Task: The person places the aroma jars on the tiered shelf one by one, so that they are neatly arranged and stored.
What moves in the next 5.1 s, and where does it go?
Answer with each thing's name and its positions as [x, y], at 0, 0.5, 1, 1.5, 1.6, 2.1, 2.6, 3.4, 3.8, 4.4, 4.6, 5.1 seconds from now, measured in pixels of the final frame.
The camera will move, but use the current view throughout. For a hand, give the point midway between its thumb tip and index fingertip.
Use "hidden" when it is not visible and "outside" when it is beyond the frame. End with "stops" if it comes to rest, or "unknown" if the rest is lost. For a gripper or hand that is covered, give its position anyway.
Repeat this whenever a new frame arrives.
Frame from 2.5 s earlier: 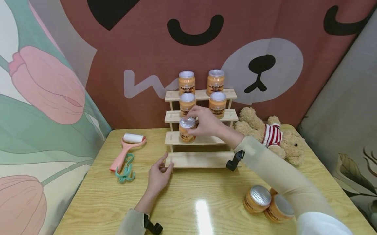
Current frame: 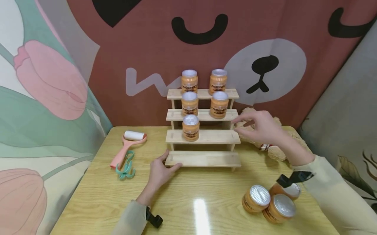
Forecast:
orange aroma jar with silver lid: [256, 199] [256, 199] [256, 199] [256, 198] [256, 199] [255, 187] [246, 152] [224, 130] [220, 128] stops
right hand: [234, 127] [253, 160] [254, 189] [254, 200] [253, 200] [251, 186] [245, 152] [223, 127] stops

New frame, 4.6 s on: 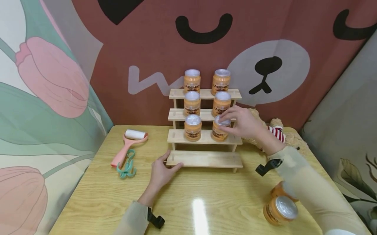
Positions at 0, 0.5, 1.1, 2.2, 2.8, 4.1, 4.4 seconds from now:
orange aroma jar with silver lid: [283, 191] [283, 191] [283, 191] [283, 191] [283, 191] [272, 163] [258, 156]
right hand: [221, 125] [223, 126] [226, 123] [286, 164] [289, 181] [273, 159] [260, 152]

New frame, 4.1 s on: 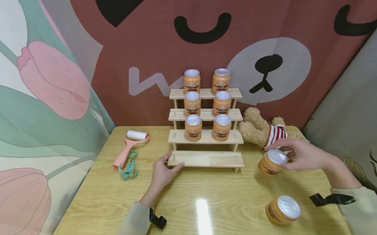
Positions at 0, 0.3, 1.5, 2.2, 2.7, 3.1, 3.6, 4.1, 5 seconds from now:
orange aroma jar with silver lid: [273, 163] [259, 156] [203, 150] [194, 151] stops
right hand: [274, 158] [261, 151] [202, 147] [193, 147] [193, 147] [192, 147] [211, 146] [252, 154] [282, 195]

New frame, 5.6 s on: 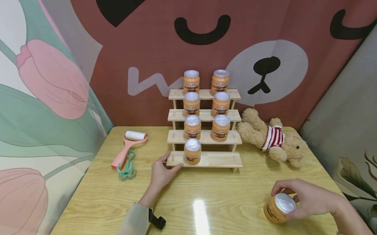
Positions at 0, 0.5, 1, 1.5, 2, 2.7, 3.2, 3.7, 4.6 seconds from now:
orange aroma jar with silver lid: [280, 208] [270, 179] [253, 158] [234, 149] [225, 151] stops
right hand: [282, 206] [270, 176] [253, 152] [236, 145] [227, 149] [223, 150] [226, 150] stops

